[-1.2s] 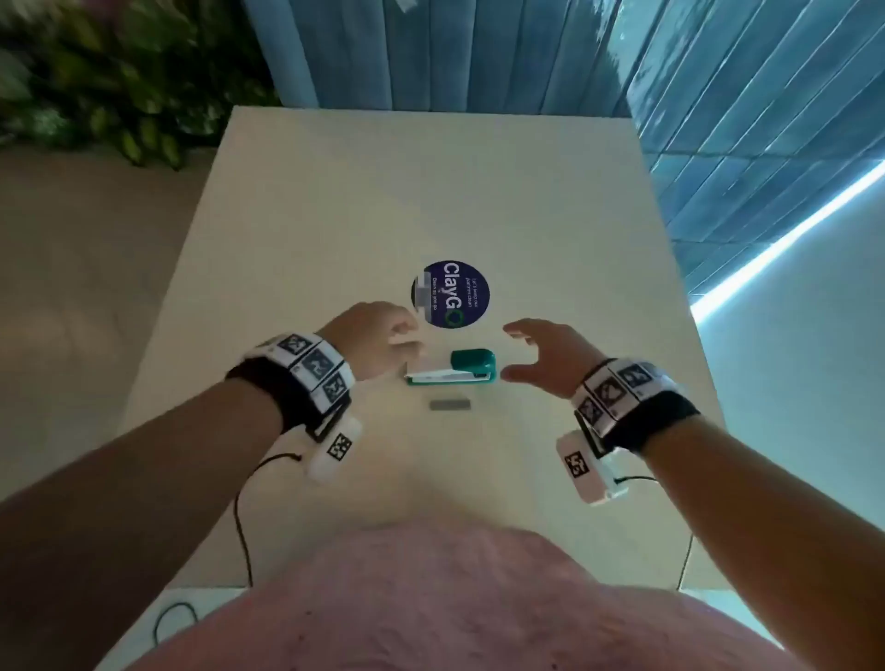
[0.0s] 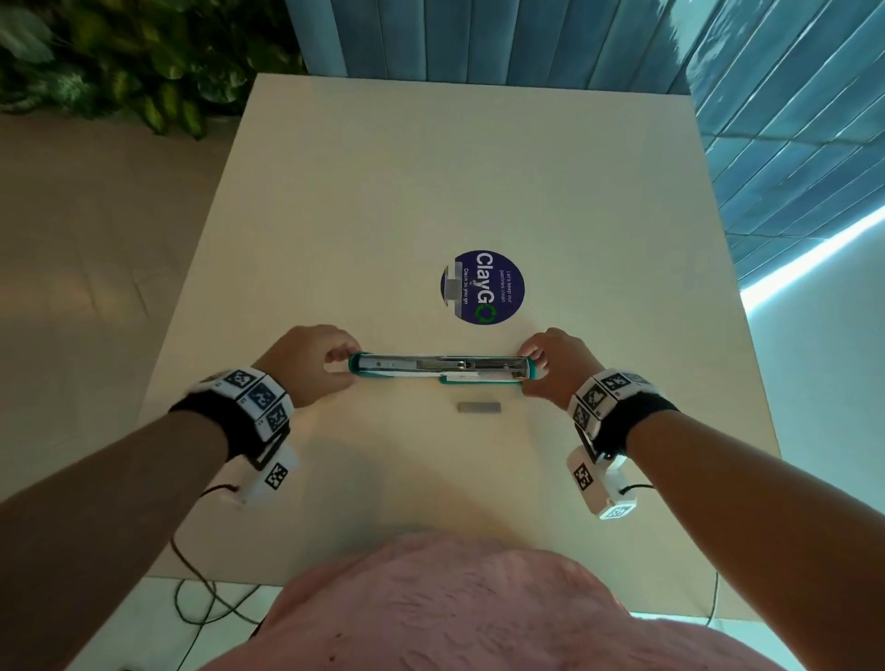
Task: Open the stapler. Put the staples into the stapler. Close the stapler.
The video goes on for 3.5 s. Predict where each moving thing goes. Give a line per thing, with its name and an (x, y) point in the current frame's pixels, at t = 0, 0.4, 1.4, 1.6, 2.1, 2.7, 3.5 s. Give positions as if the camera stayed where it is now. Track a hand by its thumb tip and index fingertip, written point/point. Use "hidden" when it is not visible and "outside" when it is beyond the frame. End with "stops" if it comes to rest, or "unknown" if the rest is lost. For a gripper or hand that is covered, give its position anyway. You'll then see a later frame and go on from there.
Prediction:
teal and white stapler: (463, 368) (461, 368) (462, 366) (460, 367) (462, 368) (481, 364) (505, 364)
strip of metal staples: (478, 407) (478, 407) (505, 364) (505, 364) hidden hidden hidden
left hand: (354, 380)/(360, 361) (366, 381)/(372, 358) (368, 381)/(375, 357) (367, 381)/(374, 357) (367, 381)/(374, 356) (444, 354)/(450, 322) (505, 377)/(509, 344)
right hand: (521, 391)/(519, 363) (504, 384)/(500, 345) (502, 362)/(494, 361) (501, 360)/(492, 360) (503, 383)/(495, 338) (520, 390)/(516, 362) (522, 387)/(517, 358)

